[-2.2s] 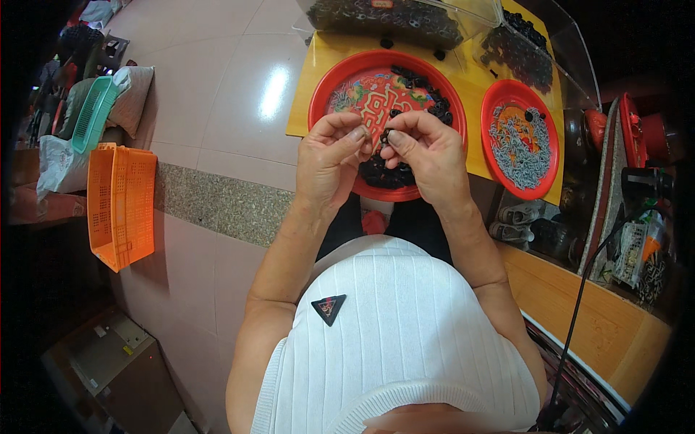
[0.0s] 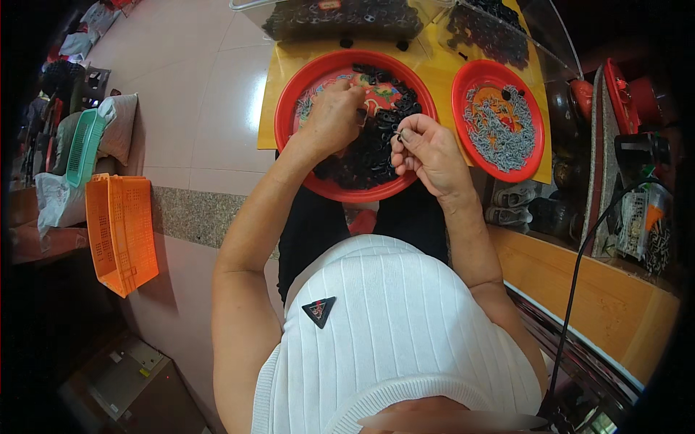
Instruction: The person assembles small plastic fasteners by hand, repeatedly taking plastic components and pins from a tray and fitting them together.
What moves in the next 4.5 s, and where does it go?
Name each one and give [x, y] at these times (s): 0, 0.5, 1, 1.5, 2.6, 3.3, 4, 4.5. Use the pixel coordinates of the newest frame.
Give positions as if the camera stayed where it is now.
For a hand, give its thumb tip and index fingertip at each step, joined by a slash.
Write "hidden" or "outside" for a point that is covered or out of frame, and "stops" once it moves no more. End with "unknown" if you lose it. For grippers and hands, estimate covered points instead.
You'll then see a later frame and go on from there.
black plastic fastener base: [400, 137] [376, 139] [359, 153] [355, 152] [352, 160] [348, 164] [348, 162] [348, 155]
black oval plastic fastener cap: hidden [345, 149] [327, 156] [330, 158] [341, 160] [341, 163] [343, 163] [344, 156]
left hand: [357, 115]/[357, 105] [340, 154]/[337, 146] [322, 159]/[319, 143] [329, 167]/[327, 146] [340, 171]/[342, 147] [338, 170]/[340, 150] [348, 169]/[349, 151] [342, 165]/[342, 143]
right hand: [403, 130]/[397, 132] [387, 135]/[380, 132] [368, 145]/[363, 139] [365, 147]/[359, 143] [355, 159]/[353, 154] [354, 162]/[349, 154] [353, 158]/[349, 158] [355, 154]/[352, 154]

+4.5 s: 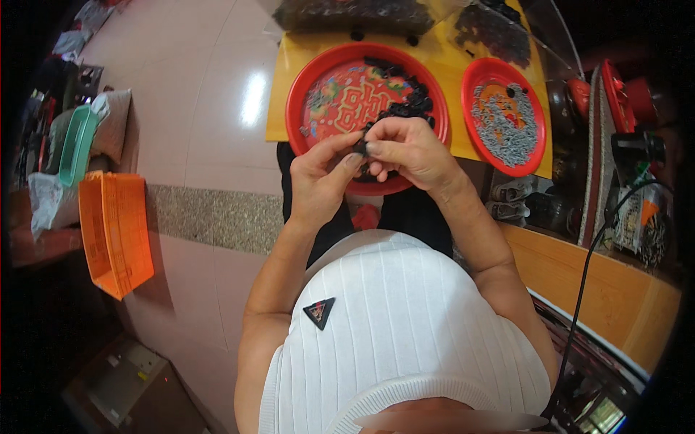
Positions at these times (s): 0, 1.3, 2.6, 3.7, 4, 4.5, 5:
black plastic fastener base: hidden hidden [365, 108] [367, 130] [362, 136] [361, 140] [361, 145]
left hand: [358, 157]/[357, 134] [321, 151]/[324, 139] [327, 137]/[336, 128] [359, 140]/[364, 132] [347, 134]/[352, 125] [351, 140]/[353, 131] [337, 136]/[341, 135]
right hand: [372, 146]/[367, 146] [355, 133]/[351, 127] [372, 107]/[374, 106] [376, 131]/[377, 126] [374, 136]/[368, 128] [366, 137]/[364, 134] [368, 147]/[363, 136]

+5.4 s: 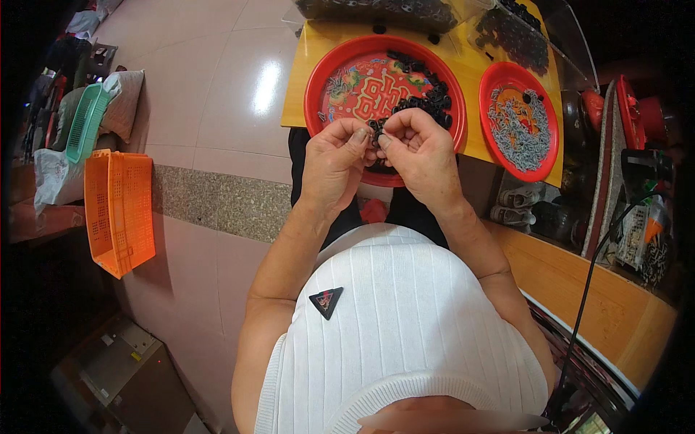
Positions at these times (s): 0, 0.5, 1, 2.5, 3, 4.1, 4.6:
black plastic fastener base: [379, 137] [379, 138] [379, 135] [420, 130] [401, 129] [388, 128] [394, 136]
small metal pin: [370, 131] [374, 134] [376, 134] [419, 127] [396, 126] [384, 126] [394, 133]
left hand: [363, 129]/[367, 129] [364, 133]/[367, 131] [371, 134]/[372, 133] [366, 131]/[368, 121] [361, 128]/[361, 109] [370, 143]/[372, 123] [363, 145]/[368, 121]
right hand: [384, 138]/[386, 130] [383, 139]/[388, 131] [384, 137]/[387, 133] [424, 129]/[420, 125] [408, 129]/[404, 124] [397, 129]/[393, 123] [395, 139]/[394, 133]

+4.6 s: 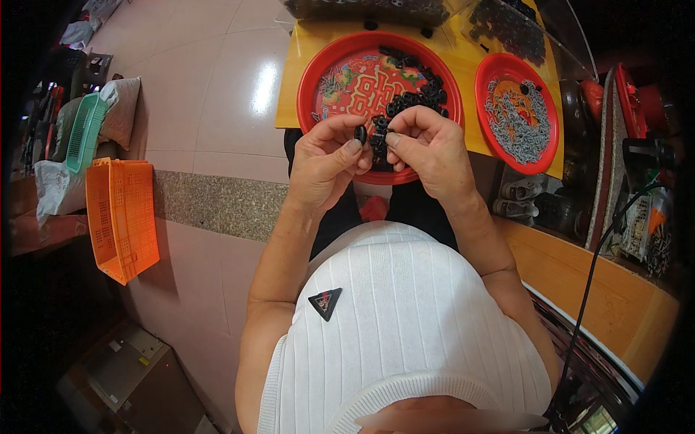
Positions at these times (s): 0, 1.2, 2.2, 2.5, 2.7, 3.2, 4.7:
black plastic fastener base: [389, 133] [382, 140] [377, 144] [375, 139] [375, 140] hidden hidden
black oval plastic fastener cap: [361, 135] [374, 142] [372, 147] [370, 139] [370, 140] hidden hidden
left hand: [358, 144]/[362, 120] [377, 155]/[376, 129] [375, 154]/[378, 134] [372, 148]/[373, 126] [371, 150]/[372, 124] [331, 135]/[326, 116] [334, 125]/[338, 113]
right hand: [390, 136]/[389, 130] [386, 146]/[386, 139] [380, 146]/[380, 142] [380, 140]/[377, 136] [385, 136]/[377, 133] [529, 15]/[516, 8] [379, 115]/[373, 110]

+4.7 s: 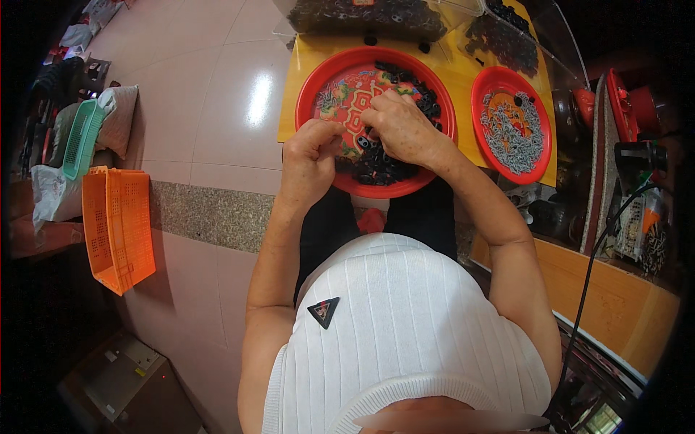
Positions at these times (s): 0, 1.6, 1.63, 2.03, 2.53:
left hand: [335, 140]/[339, 128] [353, 144]/[348, 126] [353, 144]/[348, 126] [357, 146]/[352, 129] [369, 149]/[366, 142]
right hand: [377, 130]/[372, 124] [378, 147]/[372, 140] [378, 147]/[372, 140] [377, 149]/[373, 144] [377, 151]/[375, 146]

